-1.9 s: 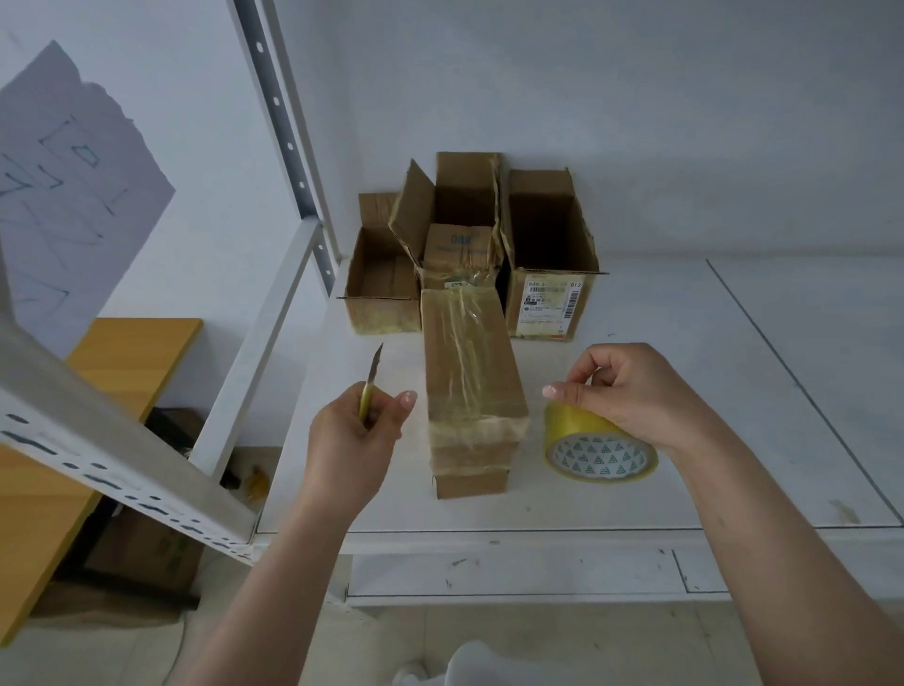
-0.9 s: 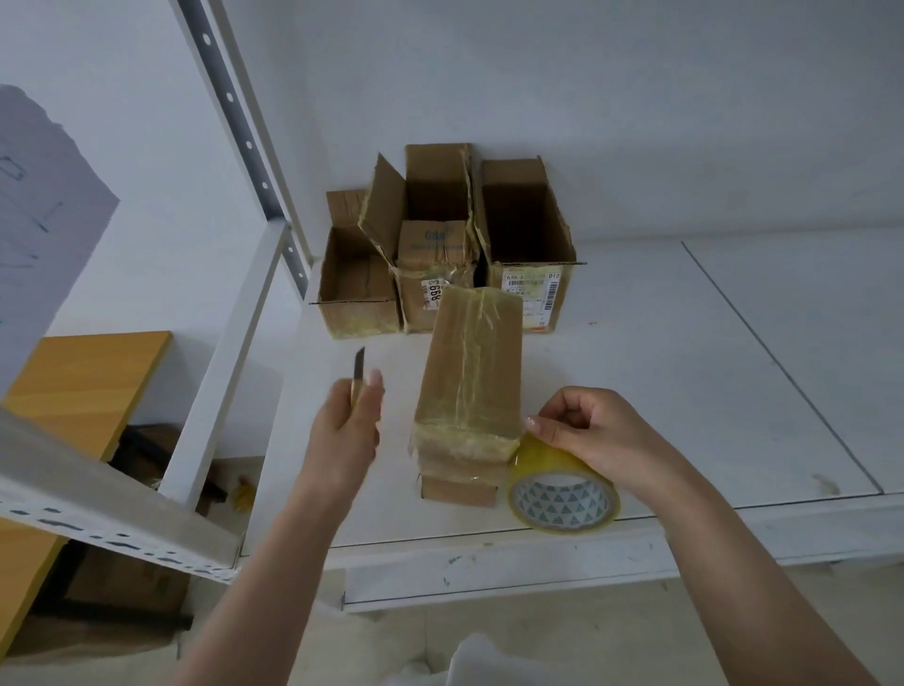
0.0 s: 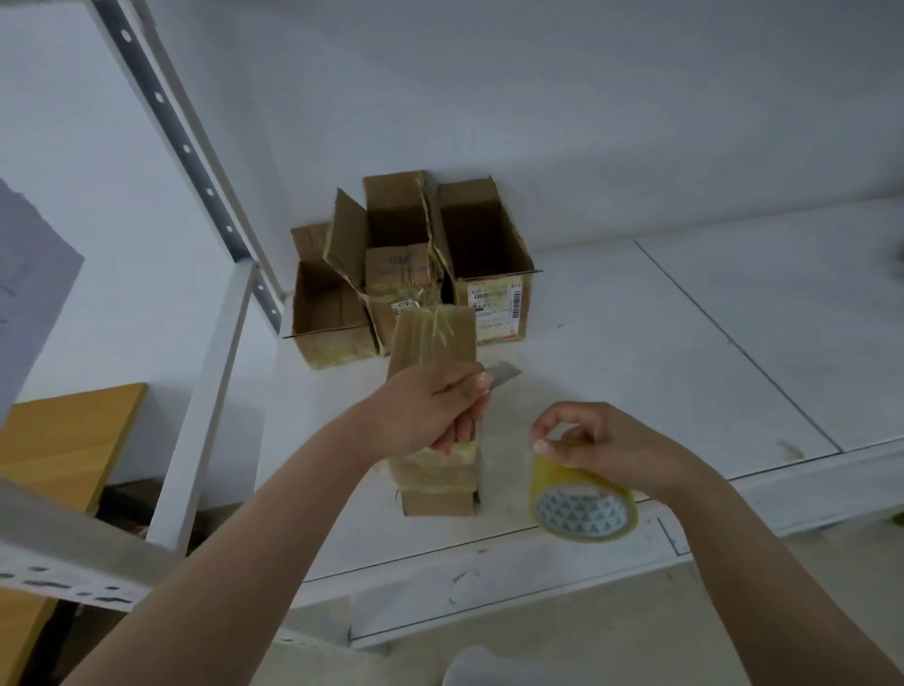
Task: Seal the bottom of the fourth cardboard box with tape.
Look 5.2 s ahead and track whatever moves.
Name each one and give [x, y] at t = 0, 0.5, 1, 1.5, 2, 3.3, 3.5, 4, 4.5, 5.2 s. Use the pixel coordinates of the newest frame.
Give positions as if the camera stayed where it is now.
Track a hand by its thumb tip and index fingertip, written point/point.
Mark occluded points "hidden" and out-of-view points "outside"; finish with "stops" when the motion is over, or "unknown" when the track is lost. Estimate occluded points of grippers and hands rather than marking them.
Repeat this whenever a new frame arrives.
narrow taped cardboard box: [435, 410] [439, 409] [439, 409] [439, 409] [439, 409] [434, 410] [437, 410] [423, 425] [439, 450] [417, 445]
yellow tape roll: [582, 495] [593, 501] [588, 529] [618, 482] [607, 419] [577, 449] stops
yellow utility knife: [484, 382] [508, 427] [489, 381] [494, 369] [532, 393] [377, 417] [378, 428] [349, 376] [377, 383] [352, 374]
left hand: [490, 370]/[475, 415] [512, 411]/[481, 440] [485, 407]/[476, 400] [567, 376]/[513, 405] [582, 403]/[596, 432] [420, 438]/[405, 387] [419, 441]/[410, 384] [382, 354]/[395, 323] [421, 367]/[427, 344] [380, 349]/[394, 331]
right hand: [527, 440]/[531, 445] [542, 424]/[560, 443] [549, 450]/[562, 468] [591, 405]/[605, 429] [588, 359]/[624, 298] [411, 453]/[432, 365] [424, 455]/[441, 369] [442, 418]/[464, 344] [445, 395]/[468, 347] [520, 343]/[486, 397]

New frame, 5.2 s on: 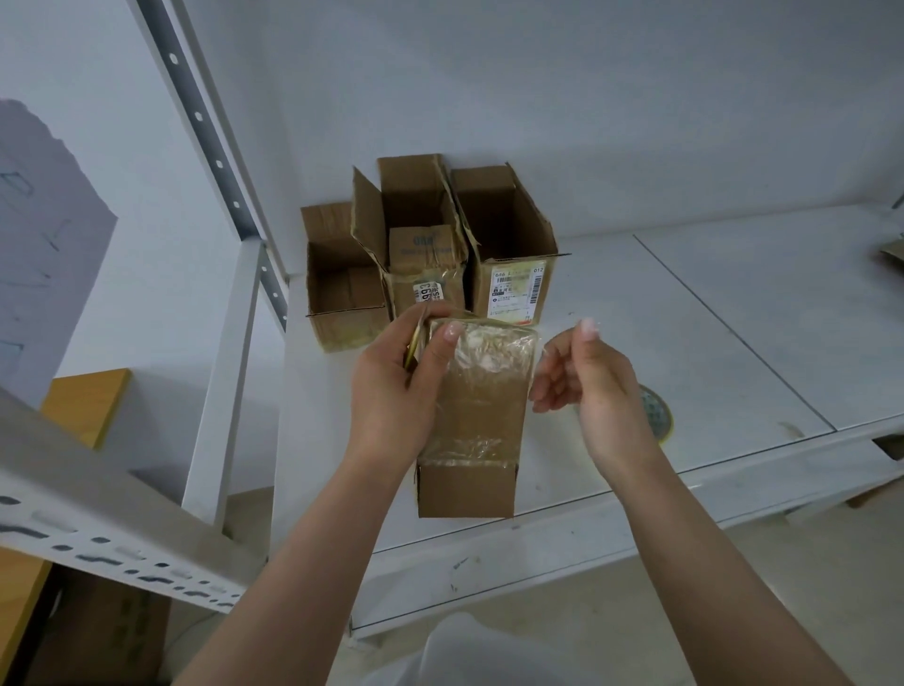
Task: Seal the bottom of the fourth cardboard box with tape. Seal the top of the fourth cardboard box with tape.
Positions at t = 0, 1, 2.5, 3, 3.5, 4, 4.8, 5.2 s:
narrow taped cardboard box: [473, 416] [477, 404] [470, 396] [497, 400] [501, 398] stops
yellow tape roll: [648, 416] [648, 416] [648, 416] [648, 416] [640, 424] [675, 376] [746, 406] [703, 464]
yellow utility knife: [415, 342] [415, 356] [391, 341] [442, 349] [440, 320] [547, 314] [501, 305] [411, 378]
left hand: [449, 317]/[455, 302] [466, 341]/[458, 318] [426, 341]/[392, 320] [478, 339]/[454, 309] [454, 296]/[463, 322] [630, 305]/[551, 352] [540, 313]/[527, 337] [455, 368]/[438, 404]
right hand: [584, 313]/[538, 370] [527, 337]/[517, 315] [546, 347]/[550, 362] [569, 366]/[573, 407] [620, 438]/[617, 435] [614, 375]/[635, 396] [657, 368]/[619, 363] [582, 374]/[597, 385]

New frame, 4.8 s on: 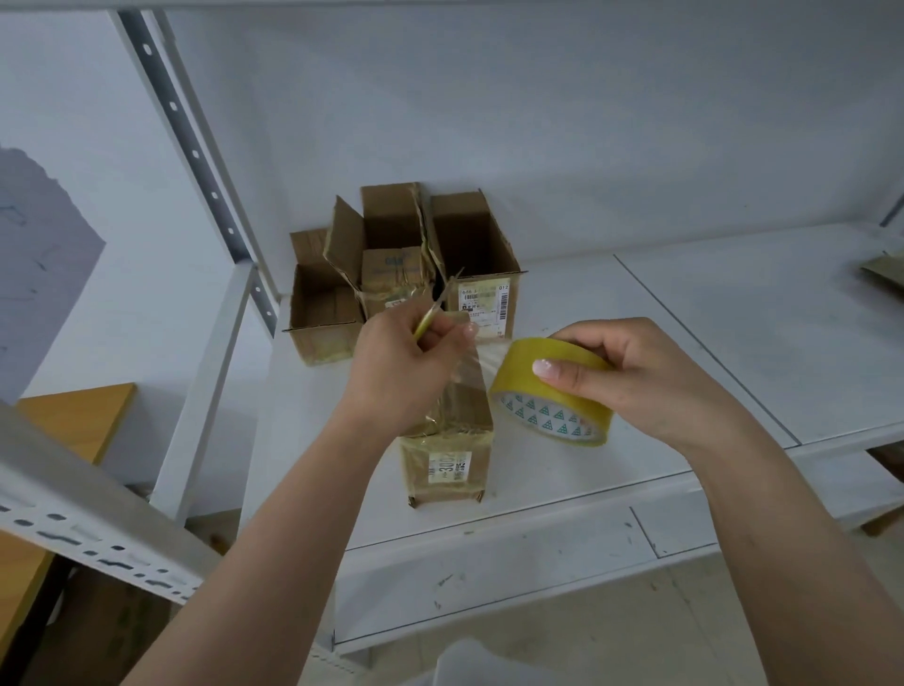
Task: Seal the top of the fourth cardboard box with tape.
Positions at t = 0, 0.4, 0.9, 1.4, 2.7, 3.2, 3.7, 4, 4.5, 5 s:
yellow tape roll: [554, 390] [564, 451] [533, 454] [530, 458] [582, 465] [583, 479] [610, 498] [624, 451] [619, 424] [600, 361]
yellow utility knife: [429, 317] [350, 383] [340, 416] [375, 445] [505, 417] [509, 420] [488, 376] [502, 381] [544, 344] [511, 331]
left hand: [467, 324]/[452, 345] [392, 374]/[375, 407] [376, 405]/[367, 438] [405, 419]/[389, 470] [508, 405]/[477, 438] [499, 407]/[475, 434] [508, 385]/[480, 410] [494, 419]/[479, 404] [594, 375]/[568, 378] [557, 335]/[557, 371]
right hand: [540, 369]/[526, 367] [499, 378]/[524, 391] [471, 395]/[510, 404] [480, 400]/[504, 410] [530, 418]/[537, 421] [533, 416]/[543, 424] [564, 434]/[575, 444] [583, 393]/[589, 398] [579, 363]/[581, 367] [589, 312]/[592, 299]

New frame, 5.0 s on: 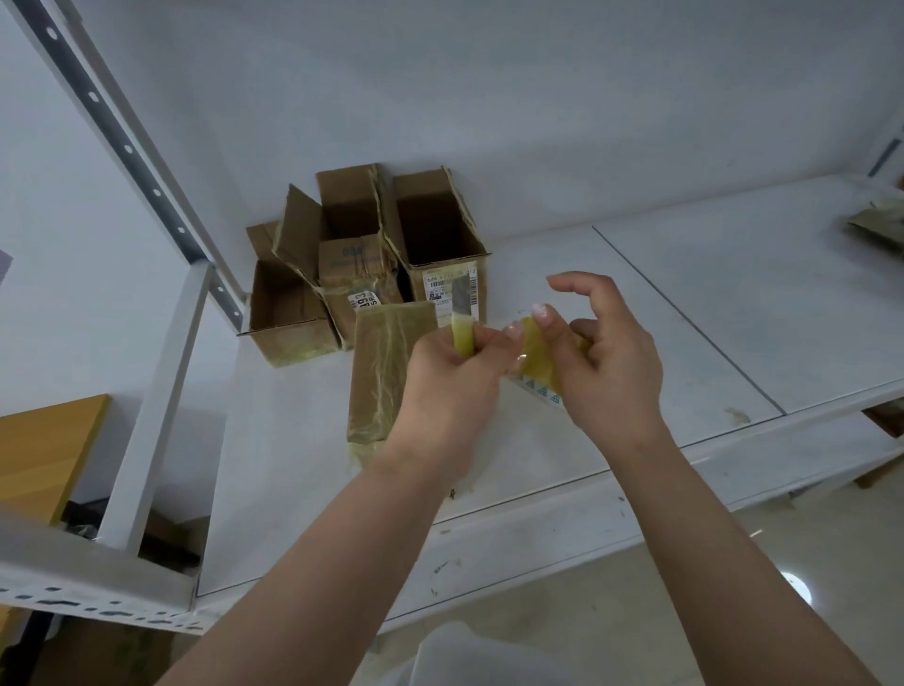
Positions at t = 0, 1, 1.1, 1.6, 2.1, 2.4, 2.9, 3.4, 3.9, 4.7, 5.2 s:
yellow tape roll: [545, 361] [554, 402] [546, 412] stops
yellow utility knife: [462, 325] [302, 465] [265, 504] stops
left hand: [513, 326]/[515, 366] [312, 479]/[304, 467] [320, 448]/[309, 432] [385, 446]/[392, 378] [384, 454]/[387, 383] [372, 464]/[376, 381] [357, 456]/[370, 402] [376, 458]/[371, 418] [398, 455]/[391, 397] [395, 448]/[395, 396] [393, 459]/[397, 391]
right hand: [544, 300]/[552, 283] [520, 402]/[536, 379] [489, 373]/[497, 352] [388, 435]/[399, 368] [404, 453]/[409, 373] [403, 452]/[409, 367] [405, 449]/[411, 364] [406, 448]/[413, 366] [425, 448]/[470, 457] [424, 451]/[447, 387] [417, 450]/[432, 369]

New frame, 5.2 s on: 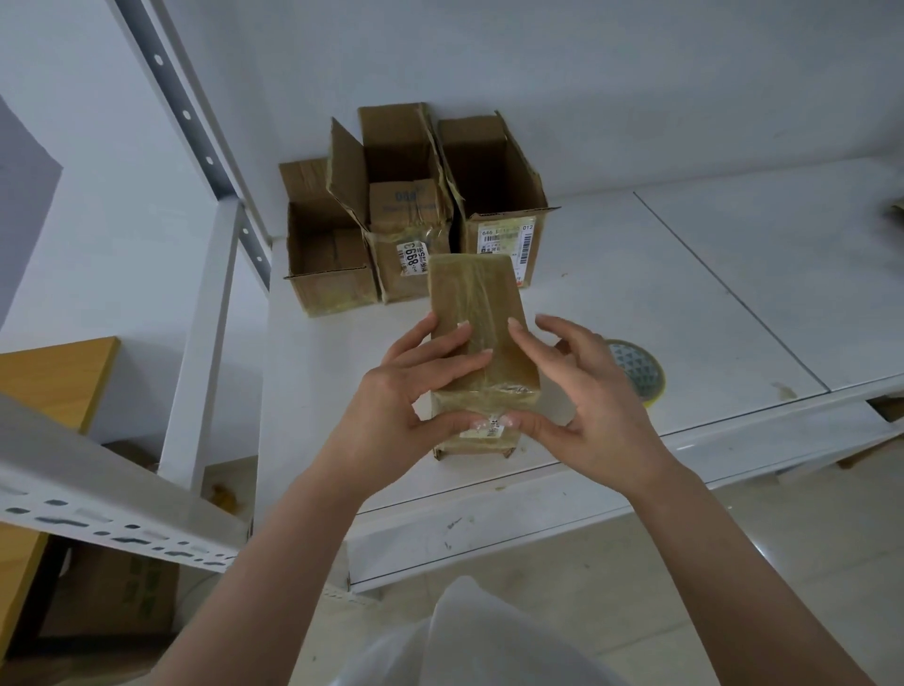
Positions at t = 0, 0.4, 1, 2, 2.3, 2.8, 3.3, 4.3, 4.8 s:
narrow taped cardboard box: [480, 354] [480, 353] [481, 353] [485, 295] [507, 290] [591, 248] [676, 193] [560, 215] [564, 209]
left hand: [478, 413]/[481, 344] [481, 380]/[484, 354] [482, 362]/[472, 339] [463, 262]/[444, 200] [427, 260]/[428, 221] [572, 239]/[523, 285] [648, 180]/[618, 222] [502, 225]/[514, 211] [515, 226]/[511, 210]
right hand: [503, 405]/[513, 324] [503, 380]/[499, 338] [538, 345]/[537, 301] [582, 334]/[559, 349] [575, 355]/[548, 346] [650, 268]/[663, 279] [759, 203]/[748, 207] [618, 175]/[605, 189] [618, 163]/[628, 197]

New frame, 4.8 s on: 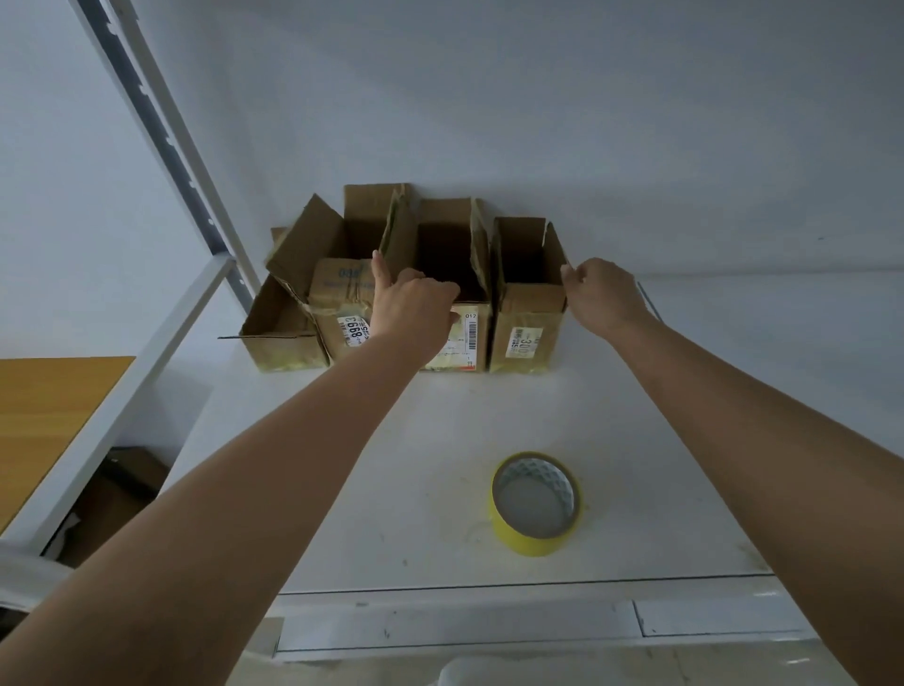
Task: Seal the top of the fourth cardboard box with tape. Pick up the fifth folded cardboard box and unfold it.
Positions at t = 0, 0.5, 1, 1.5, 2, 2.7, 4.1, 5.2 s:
flattened cardboard box with torn label: outside outside outside outside outside outside outside [746, 431]
left hand: [448, 314]/[450, 297] [538, 350]/[538, 317] [862, 526]/[884, 483] outside outside outside outside [771, 420]/[752, 430]
right hand: [567, 262]/[578, 298] [628, 346]/[651, 347] outside outside outside outside outside outside

